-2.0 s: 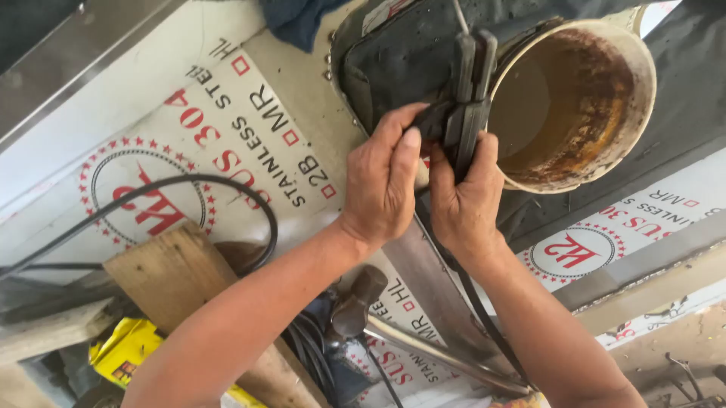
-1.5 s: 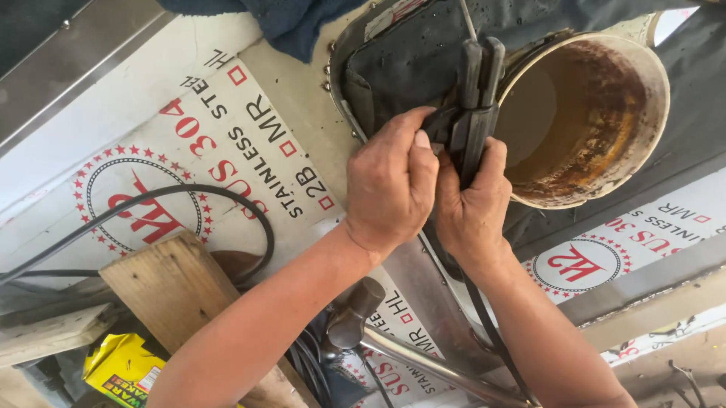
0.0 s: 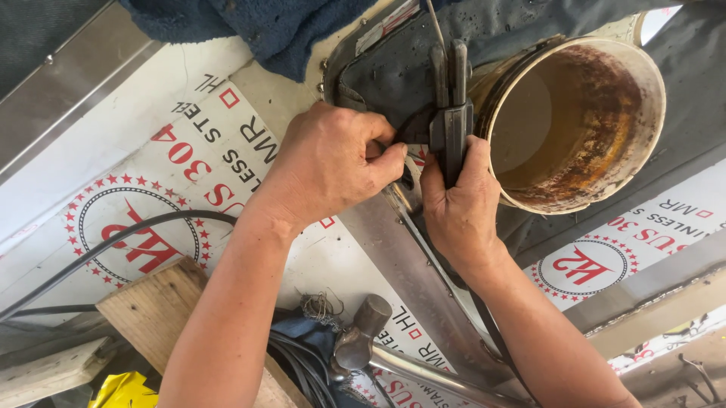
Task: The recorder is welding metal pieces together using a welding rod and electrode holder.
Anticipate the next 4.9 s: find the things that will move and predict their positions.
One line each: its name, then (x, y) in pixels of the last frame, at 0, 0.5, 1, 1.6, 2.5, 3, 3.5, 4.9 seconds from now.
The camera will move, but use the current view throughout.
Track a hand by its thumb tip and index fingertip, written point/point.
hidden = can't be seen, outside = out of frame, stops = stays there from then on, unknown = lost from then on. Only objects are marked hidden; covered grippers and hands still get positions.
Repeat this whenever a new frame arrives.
left hand: (404, 149)/(389, 149) (404, 148)/(387, 149) (403, 151)/(388, 151) (401, 148)/(387, 150) (400, 145)/(390, 145) (401, 149)/(387, 151) (399, 147)/(387, 148) (390, 163)/(380, 143)

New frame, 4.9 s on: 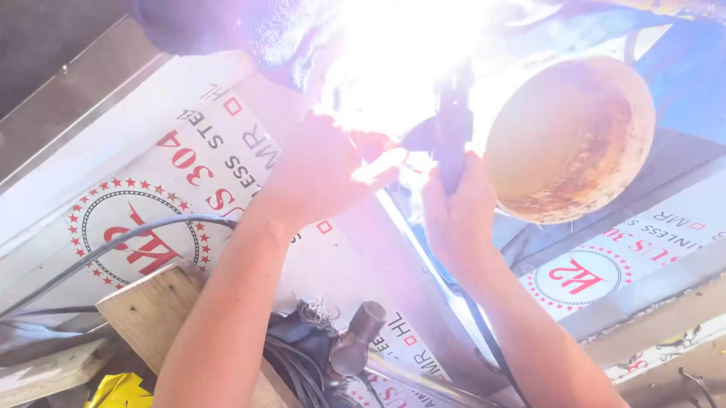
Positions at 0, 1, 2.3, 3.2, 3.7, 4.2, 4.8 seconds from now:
black electrode holder with welding rod: (453, 135) (449, 137) (444, 138) (443, 136) (442, 138) (439, 134) (438, 132)
left hand: (393, 170)/(384, 150) (396, 168)/(384, 152) (397, 158)/(382, 160) (396, 157)/(379, 161) (394, 164)/(379, 161) (391, 156)/(377, 159) (389, 156)/(376, 157)
right hand: (432, 169)/(447, 164) (431, 172)/(440, 162) (423, 167)/(438, 156) (426, 169)/(439, 156) (424, 168)/(433, 160) stops

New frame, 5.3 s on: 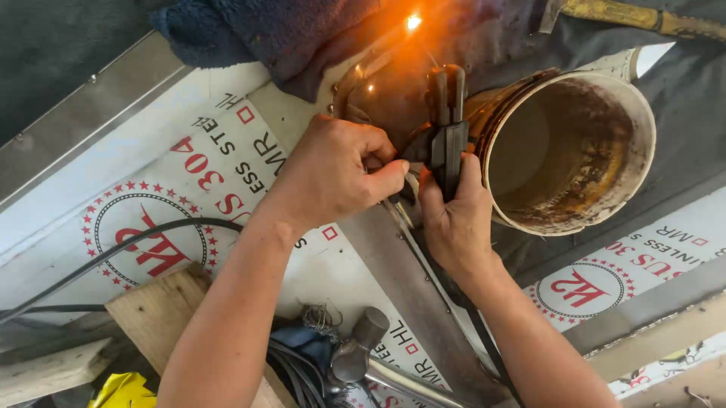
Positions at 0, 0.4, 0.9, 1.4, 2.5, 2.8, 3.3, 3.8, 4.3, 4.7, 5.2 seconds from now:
black electrode holder with welding rod: (448, 144) (447, 141) (448, 141) (447, 141) (443, 140) (439, 141) (428, 154) (426, 152) (426, 149) stops
left hand: (400, 167)/(386, 169) (400, 164)/(384, 168) (402, 165)/(385, 168) (400, 168)/(371, 169) (397, 167)/(382, 167) (390, 183)/(358, 173) (388, 179)/(371, 177) (386, 172)/(370, 169) (385, 168)/(373, 168) stops
right hand: (432, 178)/(439, 167) (426, 171)/(438, 165) (429, 175)/(439, 163) (430, 185)/(443, 170) (425, 171)/(432, 168) (430, 179)/(442, 160) (407, 182)/(420, 174) (406, 176)/(421, 171) stops

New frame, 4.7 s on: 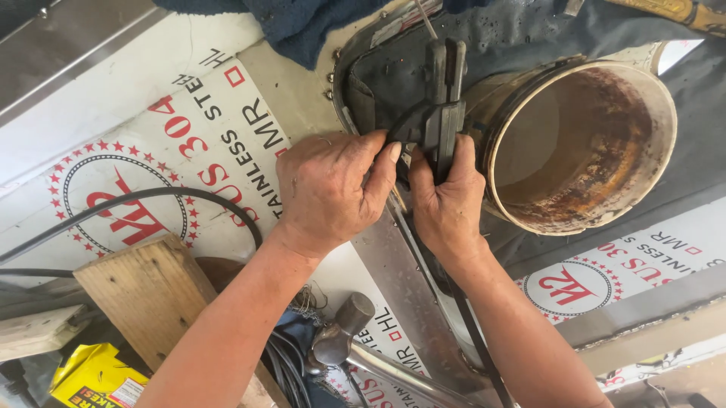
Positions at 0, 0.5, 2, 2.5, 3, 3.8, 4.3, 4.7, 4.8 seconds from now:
right hand: (416, 152)/(434, 149) (419, 151)/(434, 147) (420, 153)/(441, 132) (418, 152)/(434, 143) stops

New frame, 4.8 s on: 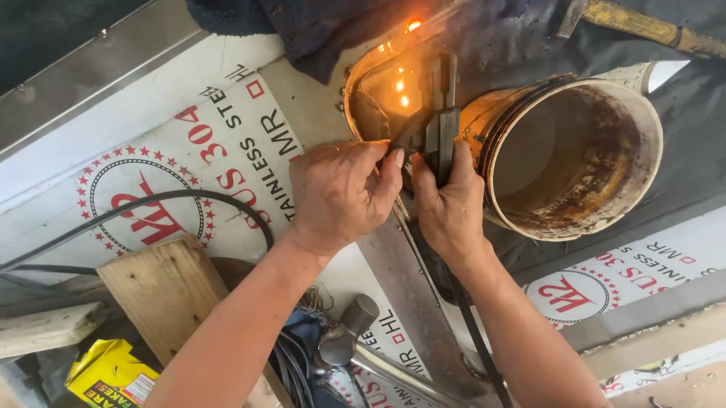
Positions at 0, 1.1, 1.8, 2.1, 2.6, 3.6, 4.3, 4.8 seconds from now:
left hand: (398, 151)/(384, 157) (396, 149)/(383, 154) (394, 149)/(387, 151) (396, 150)/(382, 151) (395, 153)/(380, 156) (387, 159)/(370, 163) (401, 157)/(388, 144) (397, 157)/(385, 151)
right hand: (420, 159)/(433, 151) (422, 158)/(432, 147) (427, 169)/(429, 157) (420, 159)/(429, 154) (417, 162)/(427, 146) (415, 163)/(417, 149) (409, 155)/(420, 150) (406, 151)/(420, 145)

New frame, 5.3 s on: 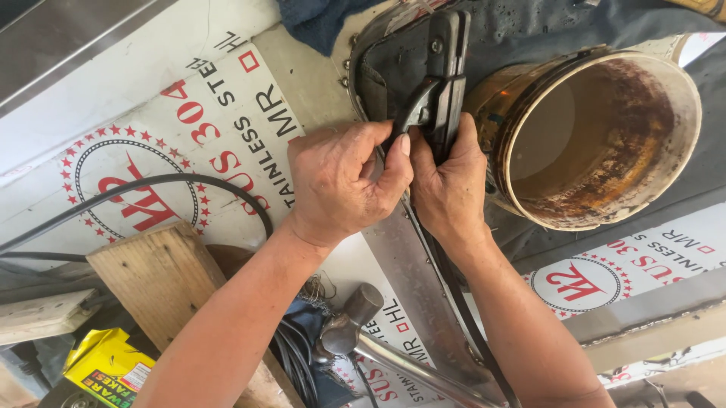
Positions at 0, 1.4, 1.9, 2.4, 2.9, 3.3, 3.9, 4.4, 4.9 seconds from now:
right hand: (413, 132)/(429, 128) (419, 136)/(428, 121) (421, 139)/(421, 154) (412, 135)/(421, 128) (413, 135)/(421, 130) (412, 135)/(423, 127) (410, 131)/(422, 117) (410, 134)/(421, 128) (407, 133)/(419, 124)

